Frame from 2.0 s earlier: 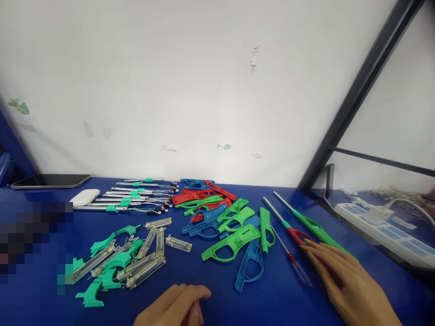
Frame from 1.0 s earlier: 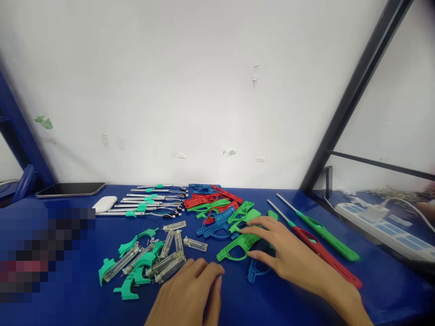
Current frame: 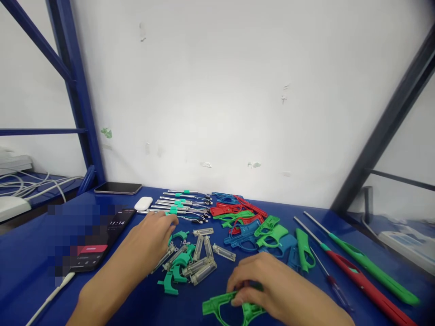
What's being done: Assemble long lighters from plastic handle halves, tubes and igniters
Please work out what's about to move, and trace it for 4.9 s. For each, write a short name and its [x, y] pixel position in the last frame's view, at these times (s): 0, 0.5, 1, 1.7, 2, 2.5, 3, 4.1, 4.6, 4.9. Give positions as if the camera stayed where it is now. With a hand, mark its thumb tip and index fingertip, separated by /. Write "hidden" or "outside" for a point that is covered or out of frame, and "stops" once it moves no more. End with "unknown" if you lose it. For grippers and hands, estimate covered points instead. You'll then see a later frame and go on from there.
green plastic handle half: [238, 305] [244, 298] [244, 298] [244, 298] [244, 298] [244, 298] [244, 298] [231, 307] stops
metal tube with teal collar and wired igniter: [173, 216] [173, 216] [166, 215] [165, 210] [185, 234] [221, 278] [212, 275] [208, 298] stops
left hand: [168, 224]/[174, 229] [169, 227]/[165, 220] [163, 220]/[162, 210] [158, 219]/[156, 209] [170, 232]/[167, 230] [195, 274]/[205, 270] [218, 286]/[225, 275] [197, 293]/[202, 309] [195, 293]/[200, 314] [192, 300]/[200, 307]
right hand: [232, 300]/[225, 303] [265, 275]/[251, 259] [275, 268]/[258, 252] [274, 261]/[260, 248] [265, 259]/[254, 221] [243, 278]/[227, 263] [232, 274]/[217, 275] [223, 290]/[226, 312] [224, 288]/[219, 305] [223, 290]/[216, 303]

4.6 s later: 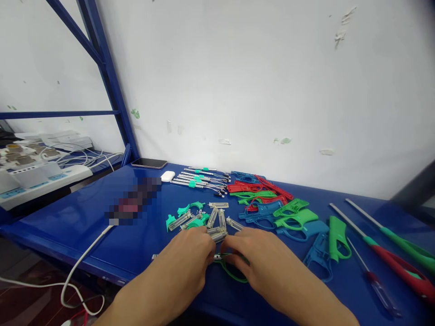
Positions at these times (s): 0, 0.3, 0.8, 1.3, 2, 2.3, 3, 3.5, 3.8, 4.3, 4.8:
green plastic handle half: [237, 269] [238, 268] [251, 265] [254, 267] [254, 266] [253, 265] [254, 265] [253, 266] [253, 266] [255, 271] [256, 280]
metal tube with teal collar and wired igniter: [215, 257] [216, 257] [217, 257] [173, 257] [174, 257] [173, 258] [174, 258] [174, 259] [174, 259] [180, 258] [181, 259]
left hand: [206, 251]/[210, 267] [204, 256]/[211, 263] [207, 255]/[214, 264] [232, 257]/[233, 264] [219, 255]/[231, 263] [220, 252]/[230, 263] [225, 255]/[233, 264] [225, 254]/[231, 266] [225, 254]/[230, 267] [213, 264]/[229, 275] [236, 268]/[244, 274]
right hand: [233, 253]/[226, 265] [231, 254]/[223, 262] [261, 263]/[253, 253] [257, 252]/[255, 262] [261, 262]/[257, 259] [258, 261]/[250, 253] [263, 264]/[262, 271] [262, 266]/[259, 274] [264, 270]/[265, 271] [263, 273]/[259, 278] [266, 292]/[257, 291]

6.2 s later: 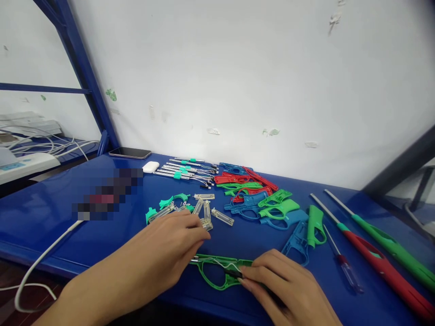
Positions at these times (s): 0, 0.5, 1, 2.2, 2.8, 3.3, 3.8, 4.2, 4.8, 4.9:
metal tube with teal collar and wired igniter: [194, 260] [175, 259] [175, 259] [167, 256] [159, 254] [159, 253] [160, 251] [176, 245] [180, 244] [180, 244]
teal plastic trigger: hidden [172, 218] [181, 213] [233, 274] stops
left hand: [196, 241]/[210, 245] [172, 216]/[175, 223] [179, 213]/[185, 212] [189, 275]/[233, 279] [212, 267]/[234, 270] [206, 262]/[233, 267] [208, 261]/[229, 265] [204, 262]/[230, 267] [195, 267]/[230, 271] [194, 268]/[230, 274]

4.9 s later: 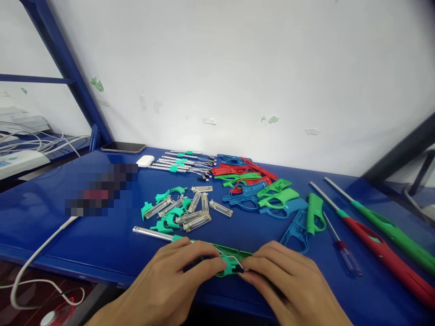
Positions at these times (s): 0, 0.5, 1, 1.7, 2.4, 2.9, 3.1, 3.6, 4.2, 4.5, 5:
green plastic handle half: [239, 261] [239, 261] [239, 260] [238, 266] [237, 260] [222, 268] [222, 266] [221, 264] [219, 261] stops
metal tube with teal collar and wired igniter: [176, 238] [177, 239] [167, 239] [168, 242] [170, 243] [167, 242] [163, 243] [150, 242] [148, 250] stops
teal plastic trigger: [228, 265] [229, 265] [229, 265] [228, 264] [227, 268] [225, 260] [226, 260] [225, 259] [221, 252] stops
left hand: [191, 262]/[229, 266] [195, 260]/[228, 264] [208, 259]/[230, 260] [203, 260]/[227, 256] [201, 258]/[230, 255] [204, 253]/[230, 242] [201, 253]/[223, 245] [206, 246]/[214, 253] stops
right hand: [245, 272]/[240, 272] [245, 272]/[239, 271] [243, 273]/[238, 269] [236, 274]/[231, 255] [248, 276]/[236, 280] [238, 269]/[217, 253] [239, 267]/[217, 253] [241, 267]/[220, 260] [239, 266]/[219, 264] [238, 264]/[220, 261] [242, 263]/[222, 261]

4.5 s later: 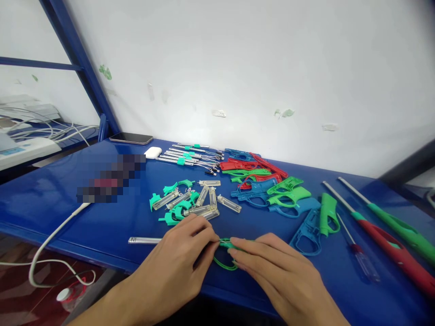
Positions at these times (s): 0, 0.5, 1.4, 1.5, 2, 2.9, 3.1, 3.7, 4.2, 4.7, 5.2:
green plastic handle half: [228, 255] [230, 254] [238, 255] [239, 255] [245, 251] stops
metal tube with teal collar and wired igniter: [158, 241] [157, 243] [154, 252] [152, 253] [152, 254] [159, 253] [160, 253] [159, 253] [167, 252] [168, 252] [177, 244]
teal plastic trigger: [230, 247] [231, 247] [234, 253] stops
left hand: [215, 239]/[220, 250] [215, 240]/[221, 249] [220, 250]/[236, 248] [220, 251]/[236, 250] [222, 251]/[227, 256] [230, 246]/[233, 247] [230, 247]/[234, 248] [220, 255]/[233, 246] [239, 271]/[234, 251] [237, 266]/[234, 249] [236, 265]/[235, 249]
right hand: [249, 261]/[229, 256] [253, 260]/[232, 256] [245, 256]/[237, 260] [245, 256]/[241, 263] [257, 258]/[250, 264] [264, 257]/[246, 258] [263, 257]/[246, 258] [258, 260]/[240, 255] [256, 245]/[240, 234] [249, 237]/[238, 239] [248, 234]/[239, 234]

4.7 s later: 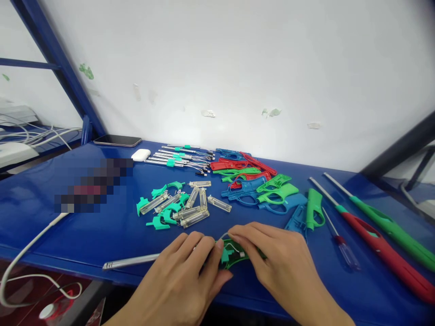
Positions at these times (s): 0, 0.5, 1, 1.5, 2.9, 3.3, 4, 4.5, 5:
metal tube with teal collar and wired igniter: [155, 258] [165, 249] [158, 251] [160, 251] [166, 249] stops
left hand: [226, 267]/[224, 250] [225, 266]/[225, 249] [217, 256]/[226, 252] [216, 259]/[222, 256] [217, 258]/[225, 251] [215, 257]/[222, 257] [212, 255]/[227, 245] [218, 257]/[225, 246] [217, 256]/[226, 247]
right hand: [239, 236]/[228, 239] [238, 234]/[228, 234] [245, 253]/[240, 262] [247, 252]/[237, 261] [239, 251]/[234, 262] [249, 256]/[232, 256] [250, 252]/[233, 255] stops

